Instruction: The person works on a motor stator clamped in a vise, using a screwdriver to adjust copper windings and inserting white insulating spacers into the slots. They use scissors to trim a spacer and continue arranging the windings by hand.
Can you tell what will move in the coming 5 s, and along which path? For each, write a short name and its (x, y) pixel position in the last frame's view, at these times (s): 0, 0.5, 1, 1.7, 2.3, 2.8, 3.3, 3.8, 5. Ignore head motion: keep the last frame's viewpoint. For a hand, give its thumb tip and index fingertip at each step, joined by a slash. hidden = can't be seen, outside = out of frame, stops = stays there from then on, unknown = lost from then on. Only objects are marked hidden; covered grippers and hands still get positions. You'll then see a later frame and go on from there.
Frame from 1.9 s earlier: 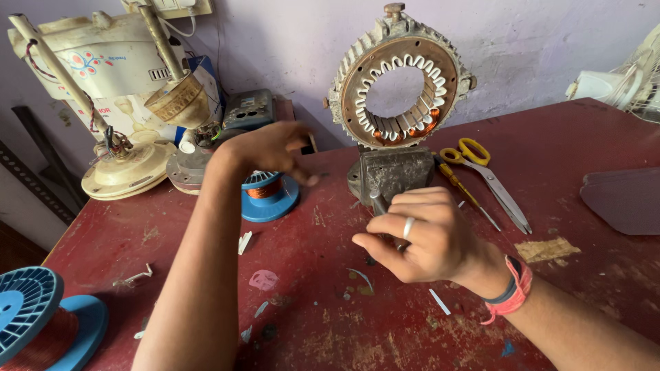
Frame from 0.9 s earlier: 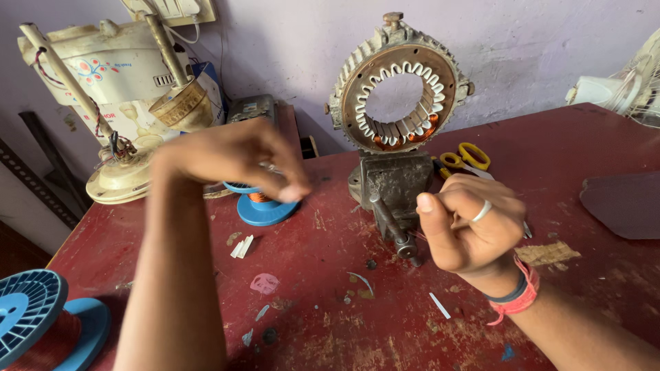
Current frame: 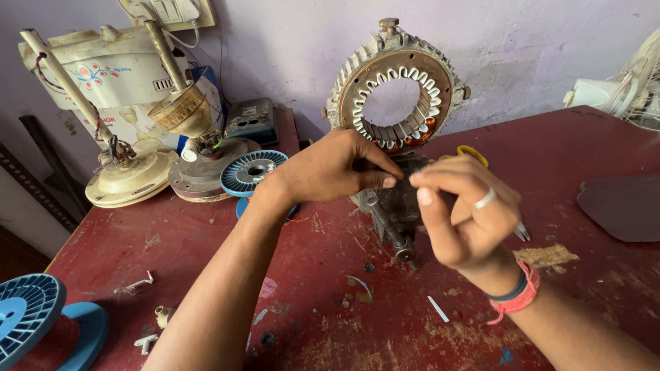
thin copper wire end: (406, 178) (401, 162) (401, 154) hidden hidden hidden hidden hidden hidden
left hand: (392, 188)/(401, 176) (387, 169)/(383, 165) (383, 151)/(372, 153) (267, 70)/(327, 92) (313, 65)/(372, 89) (323, 70)/(370, 92) (338, 101)/(362, 86) (364, 138)/(362, 86) (370, 141)/(351, 97)
right hand: (430, 184)/(425, 178) (424, 159)/(414, 141) (415, 162)/(419, 162) (411, 146)/(400, 123) (404, 148)/(391, 110) (402, 156)/(390, 110) (402, 155)/(393, 111) (397, 140)/(395, 121) (387, 160)/(389, 136)

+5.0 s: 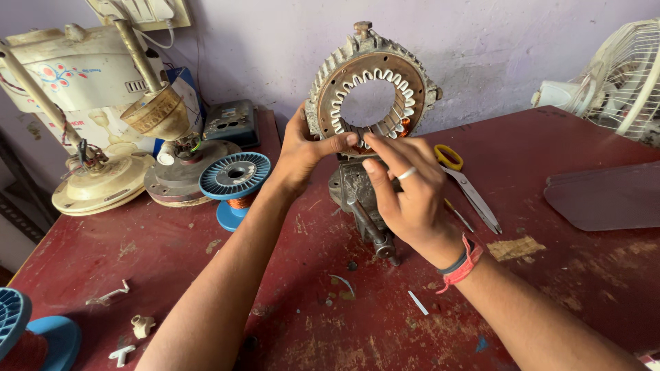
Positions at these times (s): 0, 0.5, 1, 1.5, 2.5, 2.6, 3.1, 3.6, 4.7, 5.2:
left hand: (353, 141)/(334, 98) (261, 73)/(347, 84) (282, 62)/(354, 82) (285, 65)/(354, 84) (295, 134)/(326, 111) (307, 145)/(334, 111) (342, 150)/(349, 109) (352, 154)/(348, 119) (355, 152)/(353, 127) (354, 149)/(352, 133)
right hand: (370, 160)/(372, 136) (394, 142)/(390, 120) (378, 142)/(373, 110) (356, 154)/(359, 149) (360, 164)/(356, 154) (361, 164)/(358, 154) (361, 166)/(357, 154) (366, 165)/(363, 153) (384, 163)/(382, 156) (393, 168)/(386, 171)

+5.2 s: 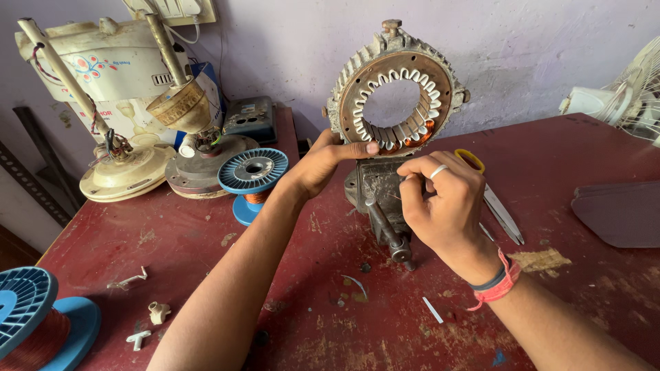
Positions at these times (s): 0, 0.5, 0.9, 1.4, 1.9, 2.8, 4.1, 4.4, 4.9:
left hand: (372, 148)/(371, 132) (371, 153)/(375, 132) (375, 153)/(375, 127) (354, 127)/(371, 112) (368, 149)/(371, 129) (374, 147)/(378, 136) (376, 150)/(377, 128) (374, 150)/(378, 129) (375, 153)/(372, 129)
right hand: (413, 169)/(405, 172) (411, 178)/(407, 185) (413, 181)/(410, 191) (406, 177)/(403, 182) (407, 175)/(401, 177) (416, 172)/(409, 176) (409, 180)/(403, 187) (410, 187)/(405, 193) (409, 195)/(405, 205)

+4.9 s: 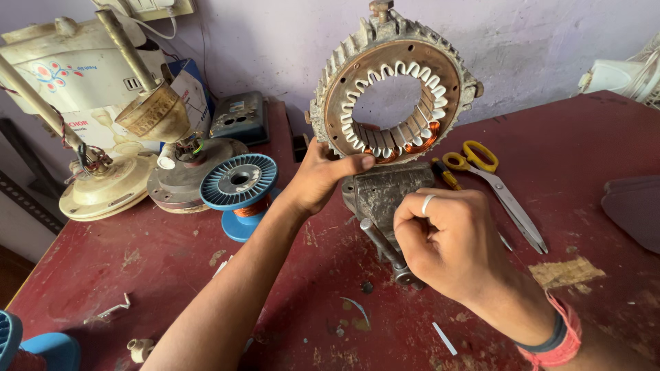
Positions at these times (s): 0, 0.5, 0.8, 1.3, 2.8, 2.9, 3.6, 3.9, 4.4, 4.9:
yellow-handled screwdriver: (454, 182) (454, 182) (454, 182) (454, 182) (524, 126) (517, 120) (465, 91) (425, 84) (506, 107) (531, 164)
left hand: (369, 161)/(366, 132) (374, 165)/(375, 142) (372, 159)/(364, 118) (377, 161)/(372, 125) (386, 167)/(379, 133) (385, 166)/(378, 134) (385, 166)/(378, 136) (387, 166)/(379, 137) (381, 163)/(379, 142) (385, 166)/(382, 133)
right hand: (408, 215)/(404, 228) (397, 192)/(391, 156) (397, 189)/(388, 163) (462, 149)/(463, 143) (465, 142)/(487, 130) (458, 137)/(485, 128) (412, 132)/(446, 123) (391, 128)/(401, 117) (423, 135)/(429, 135) (435, 158)/(448, 157)

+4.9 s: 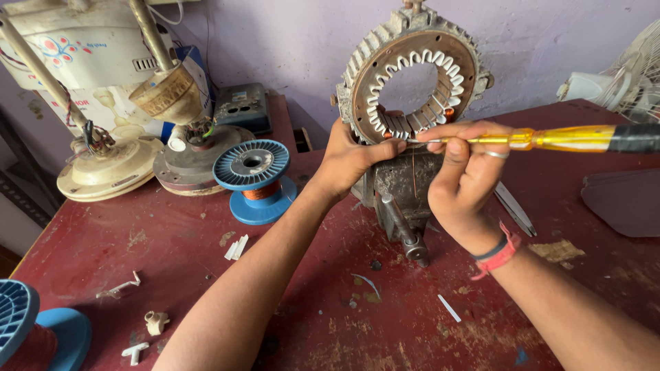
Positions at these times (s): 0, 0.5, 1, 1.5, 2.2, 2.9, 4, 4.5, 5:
yellow-handled screwdriver: (541, 139) (553, 128) (560, 130) (562, 146) hidden hidden (468, 182) (459, 198) (480, 204)
bunch of white insulating spacers: (236, 248) (236, 248) (236, 248) (236, 248) (236, 248) (236, 248) (236, 248) (243, 241) (271, 242)
left hand: (401, 148)/(397, 119) (402, 148)/(399, 120) (402, 149)/(397, 117) (402, 147)/(400, 116) (401, 147)/(397, 114) (402, 145)/(400, 121) (226, 186)/(218, 180) (242, 248)/(244, 241) (247, 245)/(250, 234)
right hand: (452, 138)/(463, 139) (464, 131)/(475, 129) (464, 132)/(474, 130) (458, 138)/(470, 137) (457, 144)/(469, 140) (468, 141)/(477, 137) (447, 175)/(449, 175) (437, 190)/(451, 193) (469, 176)/(488, 170)

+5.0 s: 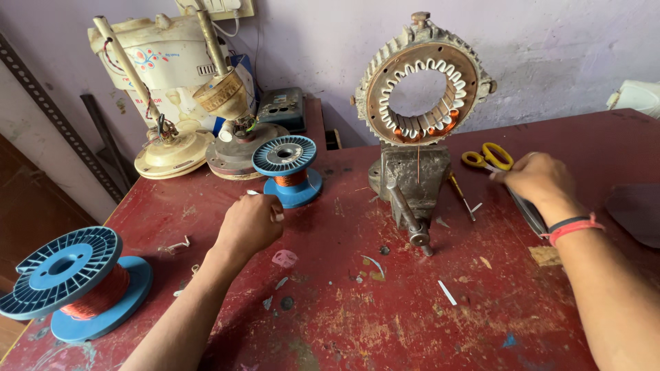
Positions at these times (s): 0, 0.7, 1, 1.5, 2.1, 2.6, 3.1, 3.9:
yellow-handled scissors: (502, 177) (506, 177) (500, 177) (496, 176) (537, 143) hidden (631, 229) (363, 218)
bunch of white insulating spacers: (295, 220) (332, 223) (349, 244) (305, 235) (305, 235) (305, 235) (305, 235) hidden
left hand: (275, 220)/(278, 212) (327, 226)/(336, 224) (347, 240)/(353, 237) (255, 201)/(256, 190) (255, 205)/(258, 195) (253, 210)/(246, 205) (303, 124)/(309, 141) (377, 105)/(383, 127)
right hand: (491, 177)/(512, 172) (500, 178)/(509, 176) (493, 177)/(511, 176) (490, 174)/(505, 176) (511, 128)/(515, 133) (537, 118)/(560, 100) (487, 184)/(524, 182) (383, 252)/(386, 240)

